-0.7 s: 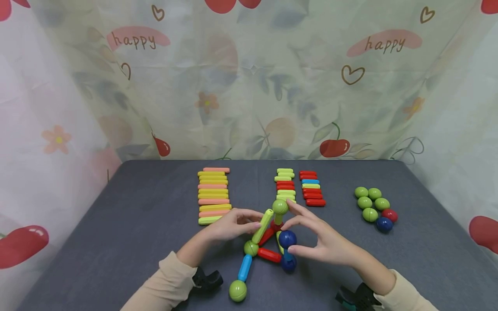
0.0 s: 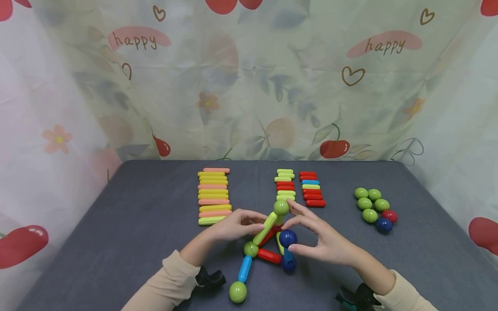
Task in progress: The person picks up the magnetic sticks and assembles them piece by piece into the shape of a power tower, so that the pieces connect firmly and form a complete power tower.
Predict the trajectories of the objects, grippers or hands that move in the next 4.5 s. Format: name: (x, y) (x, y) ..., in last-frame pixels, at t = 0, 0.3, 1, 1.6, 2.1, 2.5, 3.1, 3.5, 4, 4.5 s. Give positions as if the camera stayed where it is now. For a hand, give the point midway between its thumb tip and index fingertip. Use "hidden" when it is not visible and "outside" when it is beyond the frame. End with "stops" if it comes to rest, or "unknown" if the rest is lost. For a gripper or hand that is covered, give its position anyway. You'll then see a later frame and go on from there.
long lime-green magnetic stick: (212, 221) (212, 221) (212, 221) (212, 221) (212, 221) (212, 221) (216, 221) (219, 221) (219, 223) (234, 206)
left hand: (266, 221) (264, 222) (238, 285) (243, 265) (253, 226) (253, 223) (243, 214) (221, 212) (219, 222) (234, 210)

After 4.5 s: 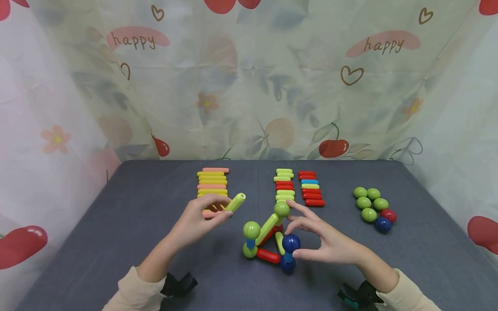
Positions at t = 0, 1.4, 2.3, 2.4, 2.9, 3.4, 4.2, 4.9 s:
long lime-green magnetic stick: (233, 206) (270, 244) (269, 243) (269, 243) (270, 244) (271, 247) (267, 247) (266, 245)
left hand: (233, 209) (270, 243) (268, 243) (268, 242) (269, 243) (270, 244) (256, 238) (254, 240)

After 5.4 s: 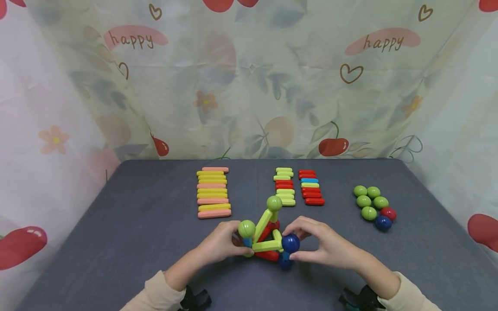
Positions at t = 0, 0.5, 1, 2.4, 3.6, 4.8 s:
long lime-green magnetic stick: (262, 225) (259, 225) (258, 232) (271, 242) stops
long lime-green magnetic stick: (267, 246) (274, 244) (283, 231) (288, 227) stops
long pink magnetic stick: (214, 213) (214, 213) (214, 213) (219, 213) (253, 203) (267, 214)
left hand: (252, 243) (256, 252) (266, 259) (224, 222) (250, 207) (260, 222)
right hand: (286, 241) (291, 228) (288, 212) stops

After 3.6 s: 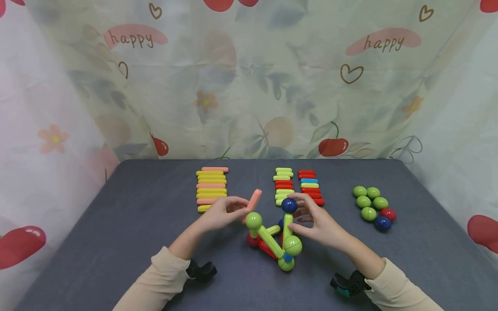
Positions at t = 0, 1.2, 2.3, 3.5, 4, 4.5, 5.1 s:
magnetic ball-and-stick tower: (275, 237) (275, 237) (275, 237) (253, 235) (256, 237) (265, 240) (265, 240)
long lime-green magnetic stick: (271, 242) (271, 242) (271, 242) (240, 233) (244, 234) (253, 237) (253, 238)
long lime-green magnetic stick: (288, 227) (288, 227) (288, 227) (264, 231) (269, 234) (277, 239) (278, 239)
long pink magnetic stick: (253, 203) (267, 214) (270, 217) (253, 220) (258, 222) (267, 225) (265, 227)
short red magnetic stick: (317, 201) (317, 201) (317, 201) (313, 202) (316, 205) (286, 195) (270, 211)
left hand: (249, 207) (259, 222) (265, 225) (239, 224) (242, 225) (251, 225) (245, 215)
right hand: (287, 209) (286, 209) (287, 209) (308, 196) (313, 204) (287, 195) (269, 210)

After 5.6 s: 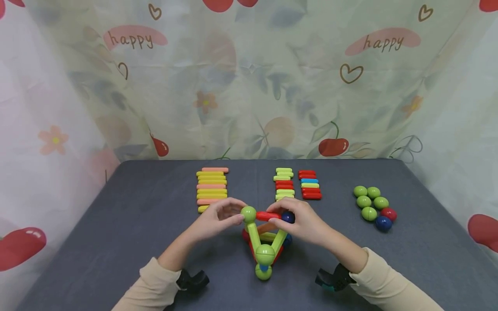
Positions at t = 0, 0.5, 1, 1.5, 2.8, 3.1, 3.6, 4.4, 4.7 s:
magnetic ball-and-stick tower: (266, 241) (265, 241) (265, 241) (263, 240) (267, 235) (266, 235) (261, 225) stops
long lime-green magnetic stick: (254, 238) (252, 241) (252, 242) (252, 243) (262, 243) (263, 243) (264, 234) stops
long lime-green magnetic stick: (279, 240) (277, 239) (277, 238) (274, 236) (275, 236) (276, 236) (267, 220) stops
short red magnetic stick: (268, 216) (265, 218) (263, 219) (261, 217) (260, 215) (260, 215) (248, 212) stops
short lime-green magnetic stick: (284, 203) (284, 203) (287, 205) (297, 192) (280, 221) (280, 222) (268, 206) stops
left hand: (246, 211) (244, 214) (245, 218) (243, 219) (247, 226) (248, 226) (247, 234) stops
right hand: (267, 215) (288, 195) (290, 205) (298, 194) (280, 214) (276, 224) (281, 210) (309, 196) (309, 199)

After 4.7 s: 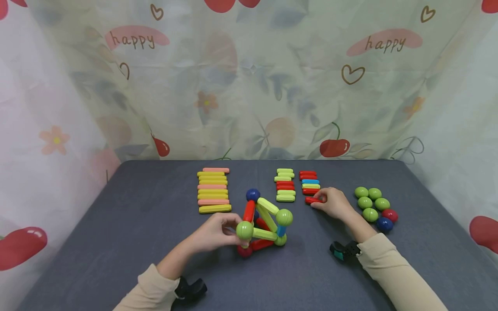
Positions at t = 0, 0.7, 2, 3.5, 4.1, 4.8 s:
magnetic ball-and-stick tower: (262, 225) (265, 222) (269, 227) (271, 235) stops
short red magnetic stick: (250, 212) (254, 208) (262, 208) (268, 212) stops
short lime-green magnetic stick: (268, 206) (270, 201) (279, 210) (284, 225) stops
short red magnetic stick: (314, 201) (272, 216) (266, 226) (264, 231) stops
short red magnetic stick: (310, 192) (310, 192) (310, 192) (303, 185) (288, 194) (288, 195)
left hand: (247, 235) (249, 224) (250, 217) stops
right hand: (310, 200) (270, 214) (275, 227) (301, 185) (287, 193) (287, 195)

